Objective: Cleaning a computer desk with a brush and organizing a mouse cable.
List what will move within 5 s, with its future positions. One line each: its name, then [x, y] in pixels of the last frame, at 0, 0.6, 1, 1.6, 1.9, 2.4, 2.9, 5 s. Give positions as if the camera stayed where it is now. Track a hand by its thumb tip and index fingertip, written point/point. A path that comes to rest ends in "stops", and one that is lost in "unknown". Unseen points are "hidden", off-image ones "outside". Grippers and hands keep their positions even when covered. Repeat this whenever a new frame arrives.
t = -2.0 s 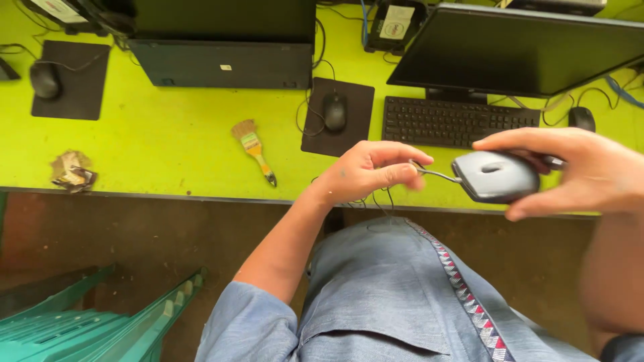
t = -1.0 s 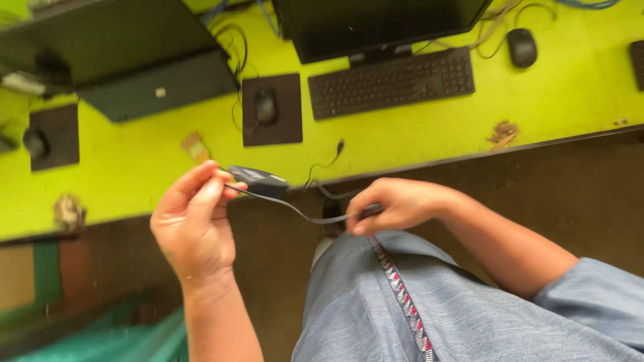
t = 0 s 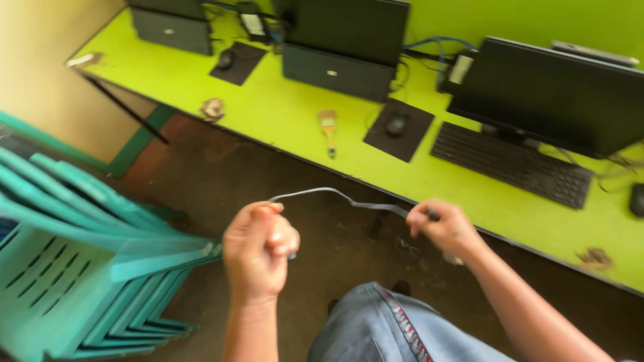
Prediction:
gray and black wired mouse: [291, 255] [315, 287] [293, 272] [338, 283] [309, 275] [296, 264] [326, 284] [252, 260]
orange-handled paintbrush with black tip: [444, 237] [374, 225] [401, 208] [351, 224] [349, 211] [376, 209] [334, 203] hidden
left hand: [255, 211]/[273, 212] [322, 244]/[331, 252] [243, 228]/[257, 230] [314, 241]/[324, 244] [299, 242]/[310, 248] [267, 222]/[277, 222] [297, 230]/[307, 231] [208, 224]/[224, 224]
right hand: [409, 221]/[408, 222] [347, 234]/[350, 230] [379, 220]/[378, 219] [329, 240]/[333, 237] [329, 227]/[331, 220] [363, 220]/[363, 219] [319, 215]/[319, 211] [332, 205]/[332, 202]

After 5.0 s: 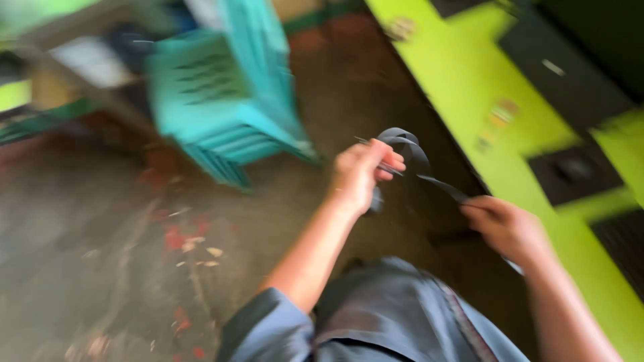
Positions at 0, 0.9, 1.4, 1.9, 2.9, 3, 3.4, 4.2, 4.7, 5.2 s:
gray and black wired mouse: [375, 199] [422, 238] [450, 224] [455, 217] [457, 228] [461, 224] [497, 219] [499, 211] [513, 211] [505, 226]
orange-handled paintbrush with black tip: hidden [503, 215] [516, 244] [520, 249] [542, 262] [547, 276] [488, 271] hidden hidden [532, 264]
left hand: [383, 145]/[391, 155] [461, 196]/[460, 216] [474, 206]/[477, 202] [484, 191]/[490, 190] [474, 166]/[480, 174] [476, 163]/[483, 171] [504, 148]/[514, 156] [485, 165]/[487, 163] [495, 178]/[500, 182] [469, 160]/[475, 168]
right hand: [476, 212]/[474, 209] [469, 220]/[466, 197] [491, 196]/[480, 200] [509, 193]/[499, 199] [546, 212]/[525, 205] [538, 223]/[523, 215] [467, 252]/[474, 216] [509, 226]/[520, 203] [514, 214]/[515, 192] [510, 233]/[519, 209]

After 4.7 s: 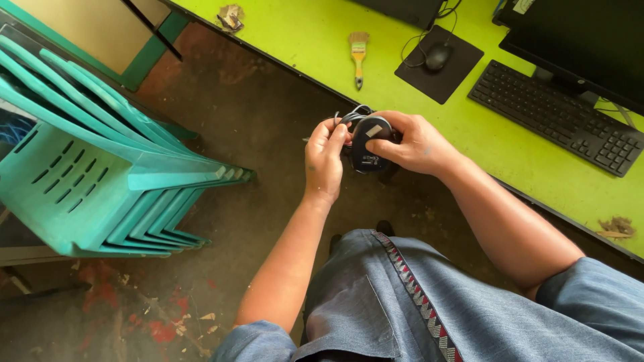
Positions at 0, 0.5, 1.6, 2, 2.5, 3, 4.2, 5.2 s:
gray and black wired mouse: [371, 145] [376, 160] [345, 170] [358, 180] [358, 137] [361, 170] [288, 177] [336, 169]
orange-handled paintbrush with black tip: hidden [409, 178] [420, 150] [431, 152] [411, 170] [405, 169] hidden [430, 168]
left hand: [343, 127]/[350, 127] [317, 124]/[327, 127] [355, 125]/[356, 126] [364, 129]/[364, 131] [358, 128]/[357, 131] [361, 127]/[361, 131] [288, 136]/[292, 129] [346, 143]/[357, 137]
right hand: [370, 149]/[362, 130] [379, 165]/[374, 141] [388, 120]/[387, 128] [389, 108]/[388, 107] [373, 130]/[369, 131] [374, 142]/[369, 129] unknown

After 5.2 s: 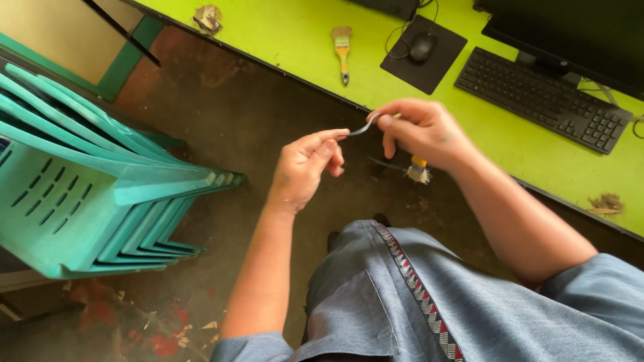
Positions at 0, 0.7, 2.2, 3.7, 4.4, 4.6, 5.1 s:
gray and black wired mouse: [324, 169] [350, 169] [368, 172] [385, 180] [382, 164] [377, 167] [359, 158]
orange-handled paintbrush with black tip: [419, 161] hidden hidden hidden [398, 177] [407, 177] [421, 194]
left hand: [332, 142]/[343, 134] [344, 102]/[347, 94] [364, 129]/[361, 114] [374, 128]/[387, 134] [366, 115]/[376, 114] [367, 114]/[379, 108] [334, 106]/[346, 109]
right hand: [384, 120]/[373, 122] [357, 148]/[357, 151] [364, 141]/[360, 147] [389, 134]/[400, 121] [380, 123]/[376, 119] [376, 120]/[373, 122] [390, 160]/[383, 153]

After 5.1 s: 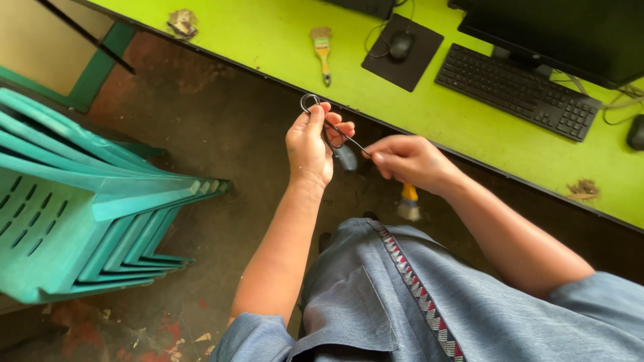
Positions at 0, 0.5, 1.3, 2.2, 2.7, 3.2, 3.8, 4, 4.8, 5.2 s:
gray and black wired mouse: [345, 158] [335, 202] [354, 193] [355, 175] [362, 207] [353, 179] [319, 168] [339, 181] [355, 164] [316, 189]
orange-handled paintbrush with black tip: [409, 191] [445, 122] [412, 176] [420, 161] [424, 152] [407, 160] [458, 131] [491, 121] [479, 129] [479, 129]
left hand: [317, 106]/[329, 109] [370, 131]/[373, 145] [360, 123]/[369, 125] [366, 132]/[371, 142] [395, 142]/[395, 159] [380, 138]/[386, 148] [325, 136]/[331, 145] [326, 127]/[335, 133] [307, 121]/[320, 124] [333, 132]/[342, 140]
right hand: [377, 159]/[369, 152] [375, 153]/[376, 147] [378, 121]/[381, 126] [387, 148]/[375, 107] [392, 142]/[378, 133] [392, 122]/[383, 119] [502, 135]/[511, 135] [482, 122]/[493, 115] [356, 143]/[352, 141] [364, 173]/[363, 168]

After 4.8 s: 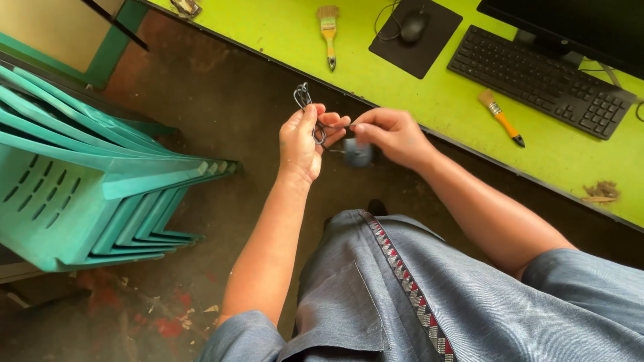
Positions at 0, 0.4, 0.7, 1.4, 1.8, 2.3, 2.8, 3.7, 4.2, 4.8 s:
gray and black wired mouse: [357, 152] [315, 176] [353, 177] [353, 193] [312, 188] [327, 195] [334, 182] [325, 189] stops
left hand: [309, 106]/[322, 110] [335, 118]/[344, 126] [358, 132]/[359, 147] [365, 148]/[368, 165] [355, 138]/[365, 158] [358, 150]/[358, 161] [351, 139]/[359, 148] [367, 147]/[371, 156] [370, 160]/[371, 168] [366, 166]/[369, 171]
right hand: [358, 130]/[354, 128] [364, 162]/[363, 157] [355, 164]/[359, 146] [368, 158]/[370, 159] [371, 162]/[369, 158] [369, 160]/[356, 144] [379, 159]/[379, 153] [370, 156]/[364, 141] [370, 168]/[350, 146] [381, 166]/[373, 157]

